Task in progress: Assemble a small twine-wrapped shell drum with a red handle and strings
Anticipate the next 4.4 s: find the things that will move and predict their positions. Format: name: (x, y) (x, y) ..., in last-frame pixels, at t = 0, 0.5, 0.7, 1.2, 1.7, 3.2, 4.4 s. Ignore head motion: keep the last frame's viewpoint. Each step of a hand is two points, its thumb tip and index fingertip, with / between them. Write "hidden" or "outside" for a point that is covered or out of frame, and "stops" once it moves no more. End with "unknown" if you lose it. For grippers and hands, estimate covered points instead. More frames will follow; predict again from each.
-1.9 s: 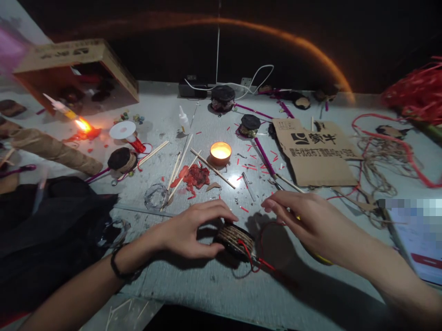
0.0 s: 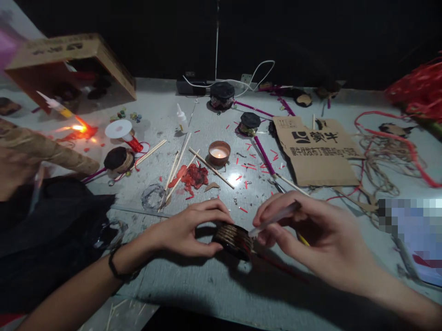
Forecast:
short translucent glue stick: (274, 219) (251, 230) (261, 231) (250, 223) (261, 163) (228, 150) (231, 150)
right hand: (261, 225)/(262, 226) (250, 236)/(249, 237) (255, 238)/(252, 238) (246, 230)/(242, 230) (265, 173)/(261, 174) (228, 151)/(224, 153) (233, 154)/(229, 152)

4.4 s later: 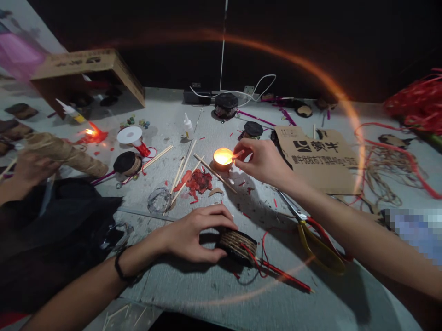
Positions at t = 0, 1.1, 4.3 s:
short translucent glue stick: (236, 156) (261, 185) (290, 242)
right hand: (237, 161)/(234, 159) (267, 187)/(268, 187) (318, 251)/(306, 244)

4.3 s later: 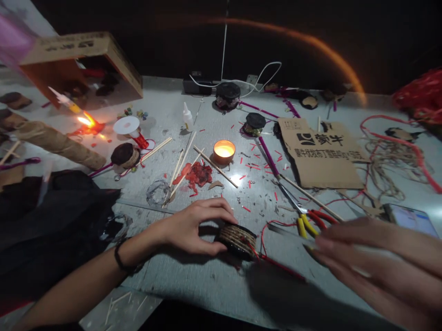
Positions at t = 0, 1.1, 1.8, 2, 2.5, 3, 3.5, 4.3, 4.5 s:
twine-wrapped drum with red handle: (237, 241) (237, 241) (237, 243) (229, 229) (228, 212) (221, 228) (221, 228) (225, 239) (226, 239)
short translucent glue stick: (290, 235) (260, 178) stops
scissors with yellow and red handles: (301, 211) (301, 211) (301, 211) (301, 211) (301, 211) (302, 210) (307, 217) (312, 215) (312, 215)
thin red string: (264, 229) (267, 232) (259, 219) (288, 239) (283, 264) (259, 277) stops
left hand: (227, 252)/(241, 231) (227, 250)/(242, 230) (227, 253)/(241, 234) (216, 235)/(238, 223) (210, 219)/(228, 216) (214, 273)/(223, 273) (209, 223)/(196, 210) (224, 248)/(220, 218) (224, 247)/(223, 222)
right hand: (319, 244)/(307, 237) (274, 273)/(268, 261) (270, 218)/(265, 219) (301, 236)/(294, 232) (316, 286)/(299, 274) (314, 232)/(320, 229) (323, 238)/(326, 230) (257, 244)/(250, 241) (248, 220)/(236, 205)

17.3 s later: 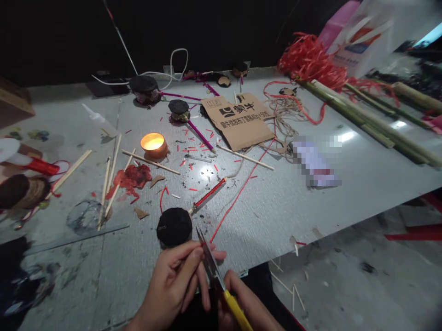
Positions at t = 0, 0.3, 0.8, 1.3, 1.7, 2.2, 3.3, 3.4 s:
left hand: (205, 250)/(218, 253) (208, 250)/(220, 254) (205, 250)/(220, 259) (207, 249)/(222, 261) (206, 249)/(221, 267) (207, 252)/(220, 269) (189, 275)/(185, 240) (172, 260)/(168, 234)
right hand: (207, 299)/(213, 302) (207, 289)/(213, 302) (215, 306)/(211, 303) (223, 320)/(213, 306) outside/(212, 312) (224, 319)/(204, 291) unknown

